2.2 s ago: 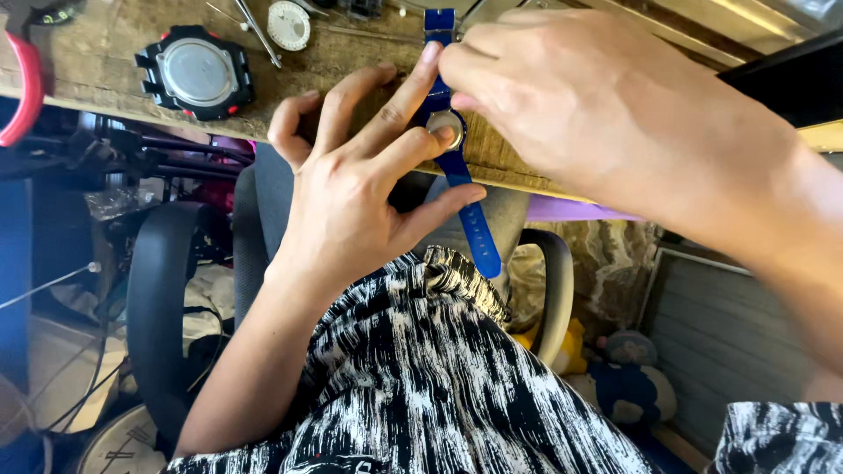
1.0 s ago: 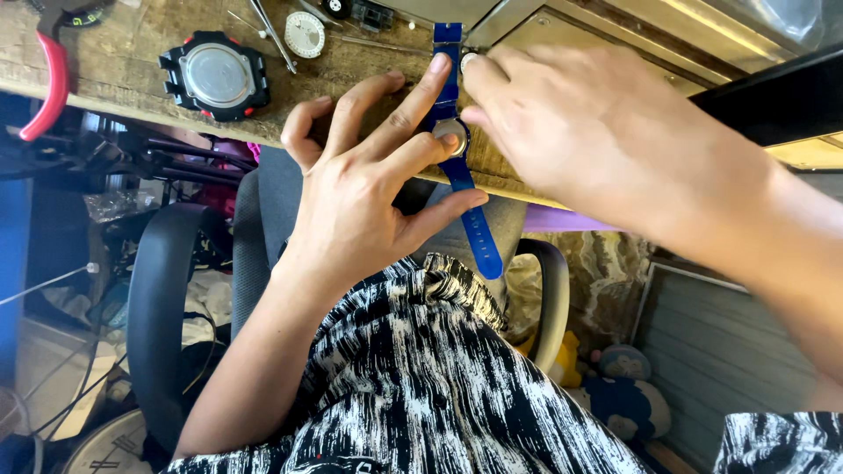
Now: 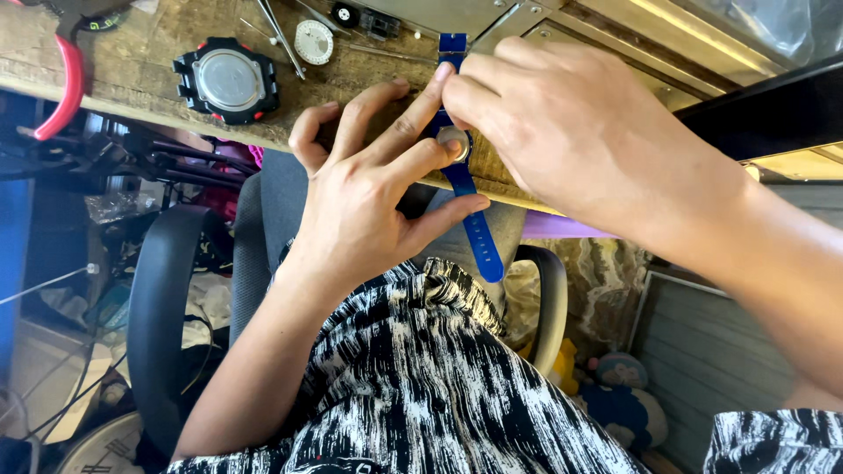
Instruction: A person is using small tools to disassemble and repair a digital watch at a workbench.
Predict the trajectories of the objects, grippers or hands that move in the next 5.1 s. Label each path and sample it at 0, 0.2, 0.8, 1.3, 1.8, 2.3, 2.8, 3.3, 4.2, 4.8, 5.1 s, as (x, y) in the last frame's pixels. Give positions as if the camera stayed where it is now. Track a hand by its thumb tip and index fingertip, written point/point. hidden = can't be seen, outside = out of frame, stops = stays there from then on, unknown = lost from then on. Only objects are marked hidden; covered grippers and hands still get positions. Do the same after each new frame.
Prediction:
small black-handled screwdriver: hidden hidden (480, 113) (489, 117) (495, 112) (522, 121) (528, 88) (498, 100) (500, 103) hidden hidden
right hand: (485, 129)/(468, 106) (480, 113)/(501, 116) (469, 123)/(484, 105) (464, 128)/(475, 125) (469, 138)/(474, 117) (499, 129)/(503, 117) (528, 109)/(495, 74) (472, 110)/(462, 97) (459, 111)/(462, 100) (510, 163)/(461, 104) (478, 134)/(464, 129)

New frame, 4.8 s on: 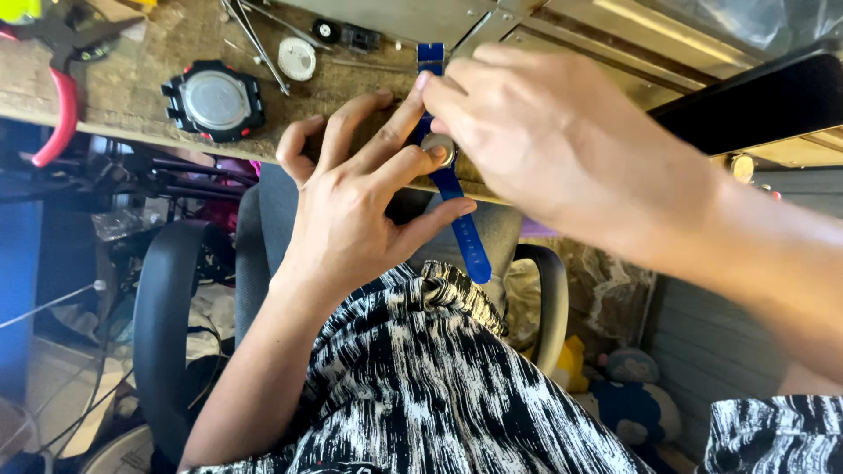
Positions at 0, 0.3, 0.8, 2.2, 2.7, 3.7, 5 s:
right hand: (493, 165)/(441, 111) (460, 138)/(446, 134) (458, 134)/(444, 121) (456, 147)/(433, 152) (459, 140)/(456, 119) (467, 148)/(456, 117) (445, 127)/(452, 119)

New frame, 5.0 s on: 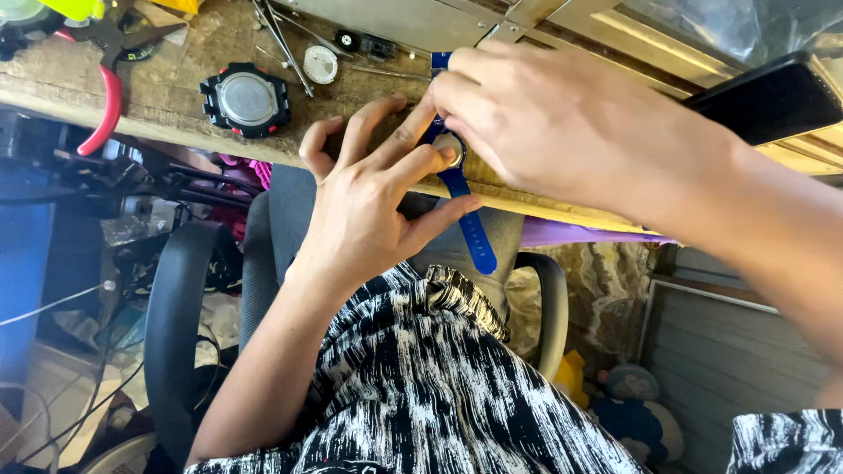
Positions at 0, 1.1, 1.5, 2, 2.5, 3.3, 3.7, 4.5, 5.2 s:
blue wristwatch: (448, 149) (448, 151) (448, 153) (451, 153) (452, 175) (449, 161) (453, 166) (448, 148) (450, 156)
left hand: (481, 197)/(440, 165) (480, 196)/(447, 166) (482, 196)/(445, 166) (483, 194)/(450, 163) (478, 195)/(452, 160) (478, 198)/(449, 161) (480, 194)/(451, 162) (479, 194)/(450, 162) (480, 192)/(436, 183)
right hand: (456, 124)/(462, 117) (485, 121)/(469, 111) (490, 131)/(496, 139) (499, 126)/(485, 116) (482, 155)/(440, 131) (450, 144)/(466, 110) (467, 137)/(440, 124) (457, 127)/(454, 104) (438, 138)/(458, 127)

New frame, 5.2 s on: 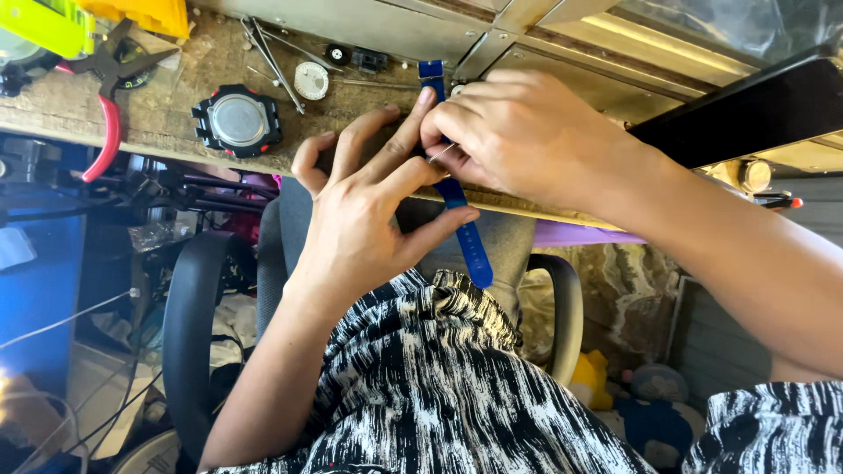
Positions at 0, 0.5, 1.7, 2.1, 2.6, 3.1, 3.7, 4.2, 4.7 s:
small black-handled screwdriver: (449, 147) (443, 154) (519, 148) (532, 129) (515, 184) (499, 189) (487, 200) (483, 201) (487, 192)
left hand: (474, 207)/(430, 198) (476, 211)/(433, 198) (477, 211)/(443, 162) (479, 208)/(448, 119) stops
right hand: (433, 151)/(453, 139) (436, 143)/(453, 142) (489, 144)/(495, 128) (527, 155)/(512, 115) (496, 196)/(497, 173) (485, 194)/(486, 180) (475, 202)/(481, 189) (473, 200)/(478, 186) (480, 193)/(485, 186)

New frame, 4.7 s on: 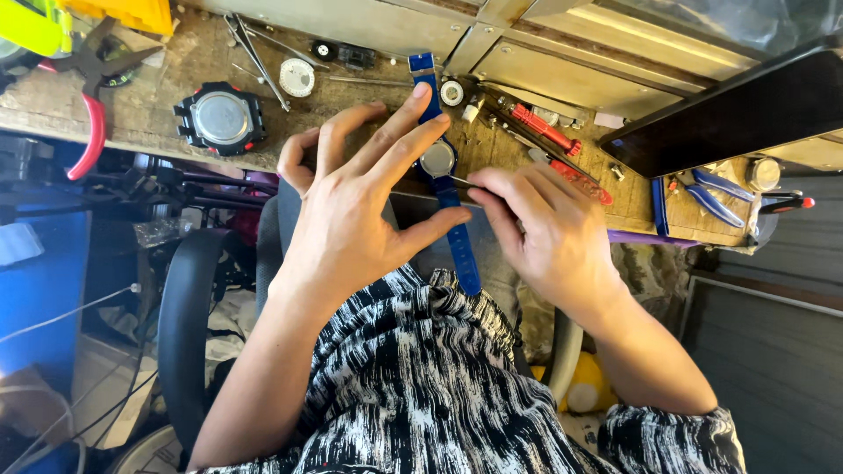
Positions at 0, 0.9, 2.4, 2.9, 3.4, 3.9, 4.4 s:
blue wristwatch: (436, 157) (438, 157) (437, 158) (437, 157) (442, 157) (461, 158) (456, 118)
small black-handled screwdriver: (482, 190) (469, 195) hidden hidden (560, 204) (554, 199) hidden
round silver watch case back: (436, 157) (436, 157) (437, 157) (498, 164) stops
white plastic watch spacer ring: hidden hidden hidden (438, 157) (438, 157) (456, 159) (456, 118)
left hand: (464, 210)/(444, 118) (462, 210)/(444, 118) (459, 211)/(444, 120) (469, 207)/(447, 123) (472, 206)/(451, 124) (473, 203)/(463, 143) (434, 196)/(423, 152)
right hand: (474, 191)/(479, 183) (469, 201)/(472, 189) (459, 169)/(454, 153) (512, 175)/(510, 163) (546, 204)/(549, 185) (487, 290)/(505, 206) (525, 221)/(515, 203)

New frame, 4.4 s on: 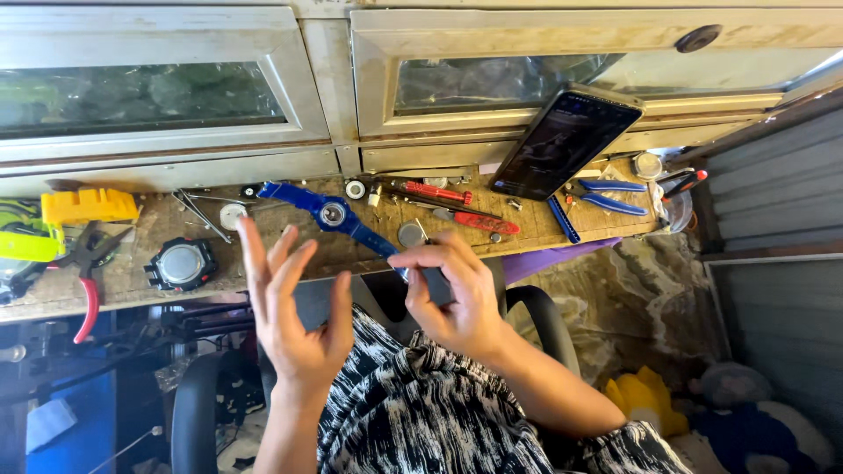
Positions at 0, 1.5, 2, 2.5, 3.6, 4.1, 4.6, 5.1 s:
blue wristwatch: (333, 213) (363, 325) (311, 279) (313, 278) (326, 276) (330, 276) (326, 277) (299, 275)
small black-handled screwdriver: hidden hidden (409, 230) (373, 275) (374, 272) (384, 274) (373, 269) (380, 222)
white plastic watch spacer ring: (333, 213) (363, 325) (311, 279) (313, 278) (326, 276) (330, 275) (334, 272) (336, 229)
left hand: (340, 273)/(310, 245) (365, 322)/(391, 310) (315, 281)/(327, 252) (313, 281)/(317, 241) (325, 279)/(331, 235) (322, 282)/(333, 239) (306, 280)/(321, 237) (284, 282)/(292, 237)
right hand: (416, 271)/(398, 260) (388, 246)/(359, 249) (412, 244)/(418, 231) (369, 280)/(359, 272) (370, 274)/(360, 269) (345, 281)/(359, 274) (336, 285)/(356, 275) (347, 232)/(366, 227)

